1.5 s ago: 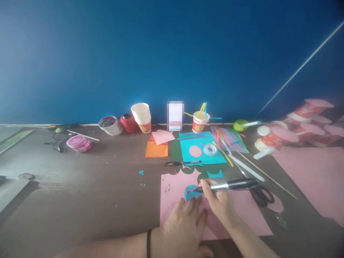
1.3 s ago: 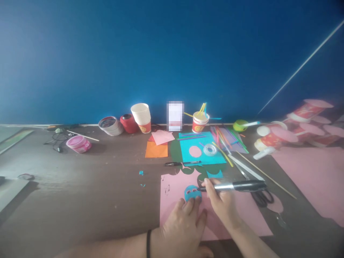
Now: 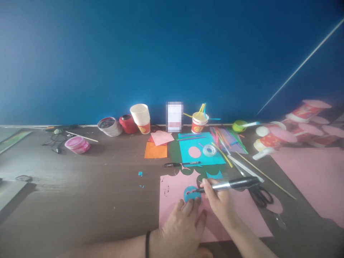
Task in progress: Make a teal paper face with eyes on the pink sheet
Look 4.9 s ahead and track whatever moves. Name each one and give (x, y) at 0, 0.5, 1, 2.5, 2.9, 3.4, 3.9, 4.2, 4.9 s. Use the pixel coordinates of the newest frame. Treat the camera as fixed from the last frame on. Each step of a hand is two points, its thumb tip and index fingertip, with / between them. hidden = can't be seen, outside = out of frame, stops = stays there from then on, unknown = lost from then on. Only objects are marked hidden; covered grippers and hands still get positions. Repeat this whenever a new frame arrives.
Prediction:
black and silver marker: (229, 184) (232, 184) (227, 185) (242, 188) (255, 205) (227, 226) (255, 172) (315, 240) (221, 241)
left hand: outside/(205, 211) outside/(204, 211) outside/(204, 212) (217, 254)/(213, 209) (200, 215)/(205, 196) (226, 255)/(228, 248) outside (206, 241)/(202, 252) (204, 252)/(203, 224)
right hand: (204, 181)/(202, 187) (206, 181)/(203, 187) (203, 182)/(200, 187) (212, 175)/(207, 179) (217, 176)/(213, 174) (217, 191)/(207, 177) (236, 167)/(231, 167) (260, 191)/(238, 211) (201, 232)/(187, 227)

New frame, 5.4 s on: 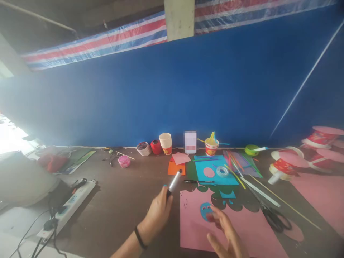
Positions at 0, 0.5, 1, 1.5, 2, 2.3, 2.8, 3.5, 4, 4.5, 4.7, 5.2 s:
black and silver marker: (172, 186) (161, 175) stops
thin clear pen with black grip: (199, 182) (199, 182) (207, 175) (242, 182) (228, 193) (235, 203) (225, 207) (224, 206) (223, 206) (228, 207) (226, 205) (226, 204)
left hand: (171, 196)/(173, 194) (176, 184)/(178, 176) (194, 185)/(196, 185) (199, 209)/(200, 214) (212, 241)/(220, 242) (215, 236)/(221, 232) (218, 240)/(219, 235) (220, 237)/(221, 232) (220, 235)/(221, 231) (220, 238)/(222, 230) (219, 237)/(220, 233) (219, 235)/(220, 228)
right hand: (212, 233)/(210, 210) (218, 195)/(215, 198) (213, 191)/(209, 188) (234, 175)/(228, 183) (222, 183)/(216, 189) (217, 191)/(219, 201) (210, 196)/(213, 207) (209, 197)/(211, 207) (208, 197)/(210, 207) (212, 196)/(214, 206) stops

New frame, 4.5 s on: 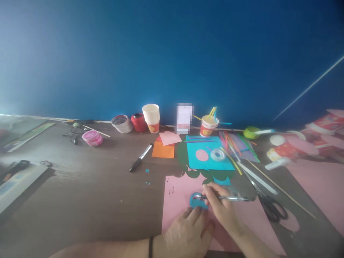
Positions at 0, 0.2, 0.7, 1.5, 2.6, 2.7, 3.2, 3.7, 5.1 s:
left hand: (208, 233)/(212, 223) (207, 232)/(209, 226) (207, 232)/(210, 222) (206, 230)/(208, 223) (206, 230)/(208, 223) (206, 229)/(208, 223) (206, 230)/(207, 224) (207, 225)/(209, 221) (207, 224)/(210, 221)

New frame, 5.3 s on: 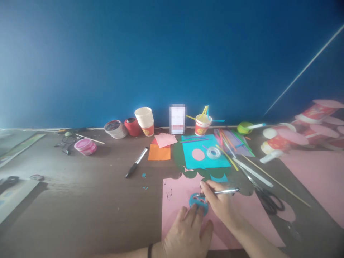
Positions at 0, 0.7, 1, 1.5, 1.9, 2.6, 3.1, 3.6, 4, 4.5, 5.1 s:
left hand: (207, 225)/(209, 221) (207, 225)/(209, 222) (208, 225)/(209, 221) (207, 227)/(210, 221) (206, 228)/(210, 221) (207, 228)/(211, 220) (207, 228)/(210, 220) (205, 229)/(210, 220) stops

